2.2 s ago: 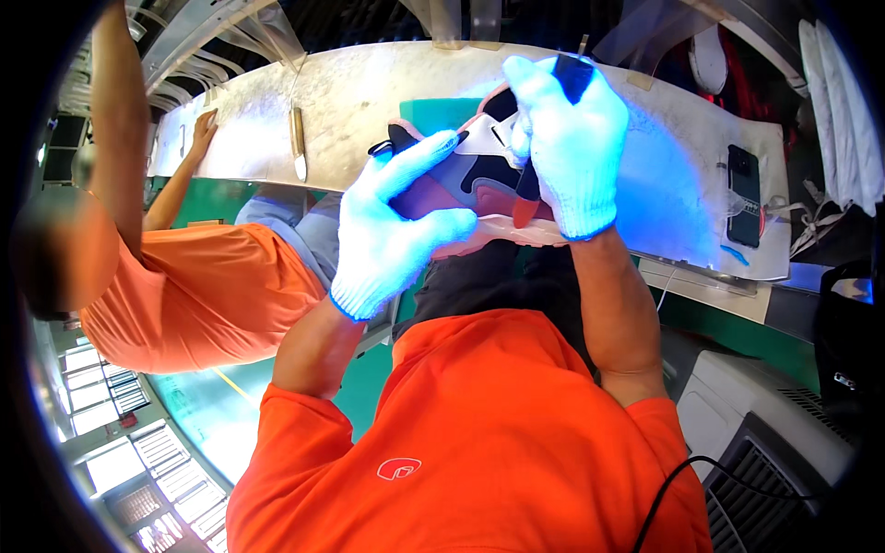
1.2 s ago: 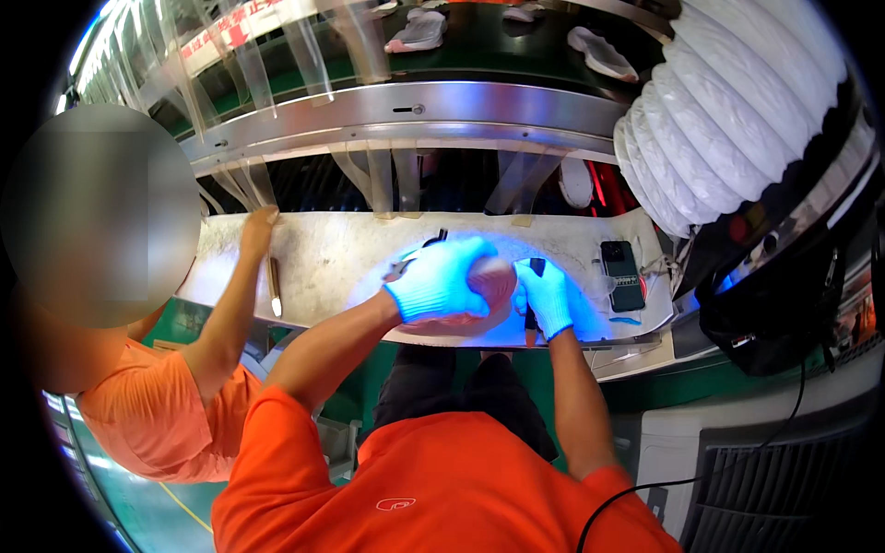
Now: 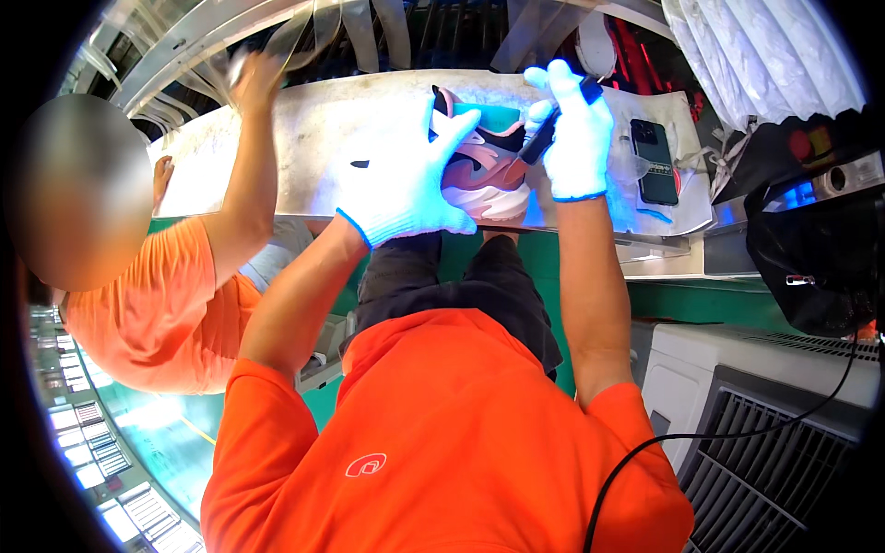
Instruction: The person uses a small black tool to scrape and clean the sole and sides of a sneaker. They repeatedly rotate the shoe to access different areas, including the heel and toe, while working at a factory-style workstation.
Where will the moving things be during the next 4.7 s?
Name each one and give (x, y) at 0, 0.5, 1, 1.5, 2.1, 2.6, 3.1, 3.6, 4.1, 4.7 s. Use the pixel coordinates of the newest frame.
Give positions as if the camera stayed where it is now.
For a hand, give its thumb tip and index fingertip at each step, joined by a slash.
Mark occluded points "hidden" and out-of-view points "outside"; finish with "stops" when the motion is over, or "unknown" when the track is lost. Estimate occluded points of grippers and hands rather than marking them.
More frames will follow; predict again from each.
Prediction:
black scraping tool: (550, 127) (548, 136) (540, 157) (533, 134) (570, 137) (586, 143) (590, 156) stops
left hand: (462, 215)/(475, 113) (467, 224)/(477, 114) (467, 219)/(478, 112) (477, 214)/(484, 113) (483, 210)/(473, 118) (482, 217)/(474, 124) (478, 227)/(476, 142) (484, 227)/(479, 133) (445, 211)/(424, 117) (474, 211)/(431, 145)
right hand: (561, 66)/(547, 72) (553, 77)/(539, 92) (591, 91)/(561, 100) (588, 67)/(565, 80) (547, 87)/(545, 105) (567, 137)/(598, 106) (500, 222)/(514, 195) (480, 206)/(483, 163) (483, 205)/(493, 157) (483, 230)/(496, 176)

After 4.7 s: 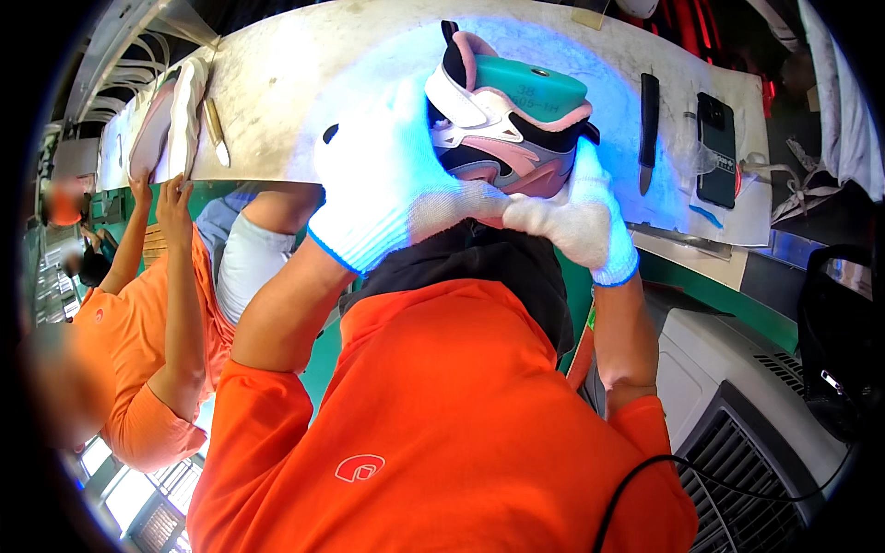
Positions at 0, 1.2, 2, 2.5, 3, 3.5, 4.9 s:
pink and gray sneaker on teal last: (484, 135) (472, 149) (484, 146) (460, 151) (466, 141) (436, 157) (431, 149)
left hand: (499, 196)/(444, 96) (425, 198)/(434, 93) (485, 142)/(470, 84) (338, 87)/(349, 72) (344, 100)/(359, 90) (362, 147)/(314, 55) (368, 84)/(395, 89)
right hand: (507, 215)/(529, 141) (504, 197)/(540, 135) (525, 179)/(556, 124) (532, 176)/(560, 124) (529, 169)/(558, 108) (486, 233)/(508, 135) (513, 182)/(518, 132)

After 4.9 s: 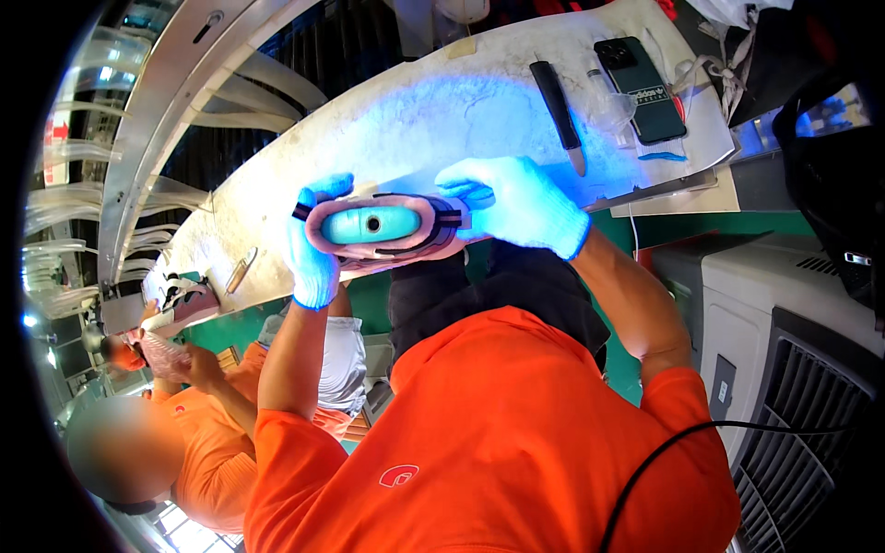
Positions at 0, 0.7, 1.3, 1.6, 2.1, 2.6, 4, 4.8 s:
pink and gray sneaker on teal last: (384, 229) (373, 239) (382, 227) (386, 229) (384, 238) (396, 259) (396, 265) (380, 211)
black scraping tool: (559, 116) (559, 116) (495, 195) (472, 210) (464, 216) (456, 194) (441, 190) (501, 168)
left hand: (318, 204)/(342, 195) (309, 229)/(334, 220) (398, 267)/(337, 207) (399, 263)/(348, 203) (404, 278)/(354, 213) (382, 282)/(366, 259) (389, 284)/(370, 257) (402, 238)/(335, 176)
right hand: (459, 223)/(446, 181) (456, 246)/(439, 199) (465, 156)/(473, 155) (455, 166)/(452, 165) (455, 172)/(452, 173) (421, 170)/(427, 182) (399, 186)/(413, 176) (459, 121)/(467, 118)

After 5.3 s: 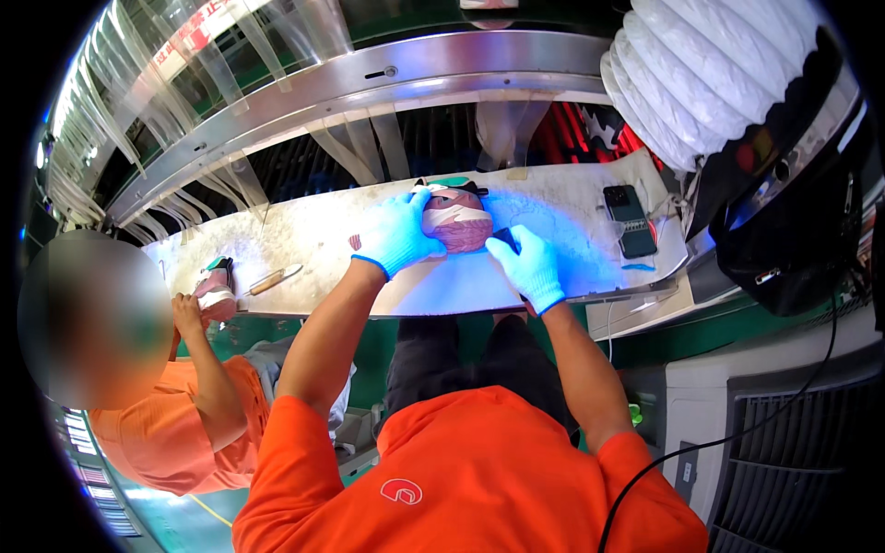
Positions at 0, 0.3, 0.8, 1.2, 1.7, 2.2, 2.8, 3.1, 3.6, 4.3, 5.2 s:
pink and gray sneaker on teal last: (442, 221) (439, 218) (440, 219) (459, 230) (497, 148) outside hidden hidden hidden hidden hidden
black scraping tool: (517, 265) (512, 268) (527, 272) (533, 269) (541, 265) (548, 262) stops
black and white sneaker upper on teal last: hidden hidden hidden hidden hidden hidden hidden hidden (445, 166) (441, 297) (425, 242)
white and pink loose sole: hidden outside outside outside outside outside outside outside outside (483, 134) (492, 307)
left hand: (442, 252)/(426, 190) (435, 245)/(422, 190) (438, 240)/(429, 197) (447, 255)/(439, 235) (419, 254)/(386, 224) (429, 266)/(412, 251) (446, 242)/(430, 218) (499, 145)/(466, 126) (439, 145)/(445, 141) (426, 354)/(433, 334) (435, 288)/(425, 229)
right hand: (490, 242)/(501, 240) (488, 248)/(499, 246) (499, 249)/(513, 248) (511, 233)/(511, 207) (570, 171)/(559, 154) outside (471, 12)/outside (468, 12)/(488, 8) (482, 12)/(491, 10) (512, 230)/(503, 215) (503, 340)/(508, 317)

